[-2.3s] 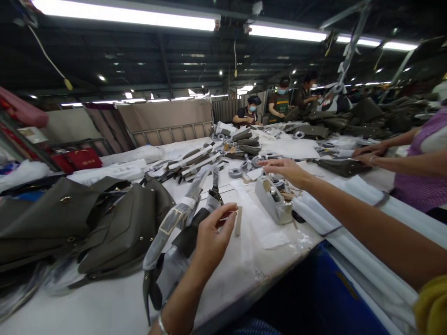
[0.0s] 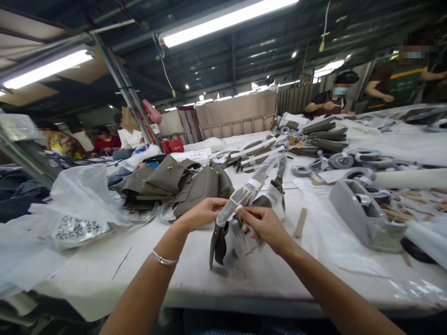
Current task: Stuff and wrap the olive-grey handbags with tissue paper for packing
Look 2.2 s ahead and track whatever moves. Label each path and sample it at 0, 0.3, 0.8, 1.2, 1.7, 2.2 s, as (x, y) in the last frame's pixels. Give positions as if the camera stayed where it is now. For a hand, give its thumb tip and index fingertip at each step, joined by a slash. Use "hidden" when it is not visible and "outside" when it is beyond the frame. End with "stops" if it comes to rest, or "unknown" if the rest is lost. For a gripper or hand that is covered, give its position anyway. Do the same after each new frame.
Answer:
brown paper hang tag with string: (246, 223) (244, 220) (247, 223) (227, 210) stops
left hand: (235, 215)/(239, 209) (233, 208)/(233, 211) (207, 200)/(210, 196) (224, 211)/(231, 198) (227, 216)/(233, 202) (224, 215)/(231, 209)
right hand: (239, 210)/(234, 215) (238, 216)/(233, 210) (255, 229)/(254, 226) (232, 213)/(229, 196) (235, 209)/(226, 186) (233, 209)/(226, 189)

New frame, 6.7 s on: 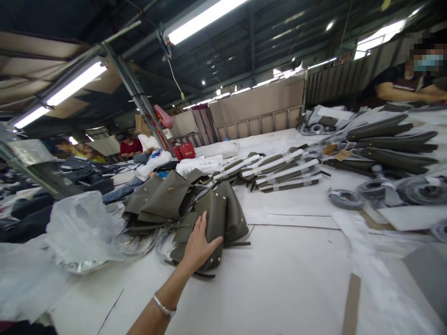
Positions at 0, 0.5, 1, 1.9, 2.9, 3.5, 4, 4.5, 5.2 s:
olive-grey handbag with gold clasp: (203, 231) (197, 231) (224, 315) (225, 324) (230, 321) (225, 326) (224, 331) (224, 330) (218, 319)
left hand: (218, 236)/(205, 211) (195, 230)/(196, 219) outside/(228, 326) (256, 254)/(252, 254) (260, 245)/(259, 249) (258, 258)/(254, 250) (258, 261)/(254, 252) unknown

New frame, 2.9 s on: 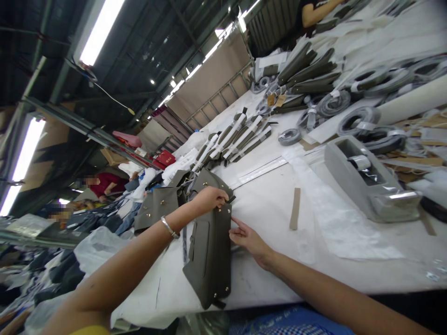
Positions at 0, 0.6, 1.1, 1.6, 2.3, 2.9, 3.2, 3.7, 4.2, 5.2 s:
olive-grey handbag with gold clasp: (209, 251) (207, 255) (207, 258) (206, 257) (207, 256) (202, 254) (202, 253) (203, 251) (200, 247) (160, 253)
left hand: (224, 202)/(227, 205) (230, 212)/(227, 208) (229, 213)/(227, 209) unknown
right hand: (230, 235)/(231, 218) (230, 236)/(226, 219) (231, 237)/(226, 220) (231, 235)/(229, 218) (228, 238)/(225, 223) (226, 245)/(223, 226) (226, 245)/(223, 226) (228, 239)/(230, 225) (222, 242)/(223, 232) (183, 267)/(185, 251)

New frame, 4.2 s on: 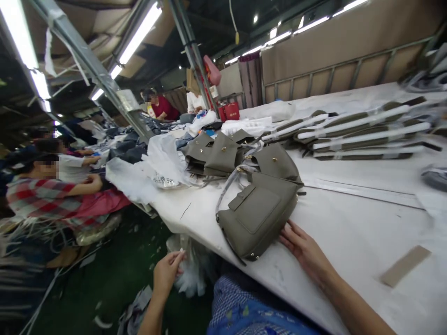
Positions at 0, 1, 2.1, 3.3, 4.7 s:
olive-grey handbag with gold clasp: (258, 212) (269, 195) (308, 252) (324, 267) (329, 269)
left hand: (185, 251)/(184, 256) (251, 241)/(243, 208) (295, 192)/(299, 191) (307, 233)/(324, 233) (313, 227)/(316, 230)
right hand: (285, 225)/(280, 216) (268, 224)/(270, 209) (311, 243)/(303, 236) (329, 250)/(316, 242) (328, 254)/(311, 242)

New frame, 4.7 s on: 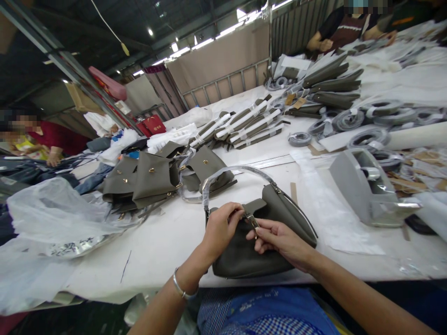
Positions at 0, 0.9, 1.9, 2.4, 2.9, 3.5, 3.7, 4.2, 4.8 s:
left hand: (241, 211)/(244, 213) (248, 231)/(248, 234) (256, 239)/(256, 244) (241, 227)/(246, 216) (242, 228)/(249, 223) (244, 213)/(249, 207) (243, 210)/(246, 206) (235, 210)/(238, 206) (237, 218)/(238, 219)
right hand: (255, 229)/(245, 225) (253, 242)/(245, 230) (253, 242)/(245, 230) (252, 231)/(243, 222) (254, 229)/(247, 229) (256, 216)/(252, 208) (249, 208)/(240, 202) (246, 209)/(238, 208) (246, 215)/(238, 215)

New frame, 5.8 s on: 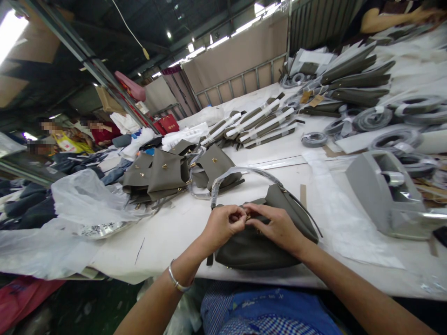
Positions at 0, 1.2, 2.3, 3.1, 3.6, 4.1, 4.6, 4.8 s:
right hand: (249, 221)/(243, 207) (252, 221)/(246, 204) (253, 224)/(247, 209) (254, 219)/(249, 201) (253, 214)/(248, 198) (254, 220)/(245, 207) (254, 224)/(244, 210) (253, 225)/(244, 210)

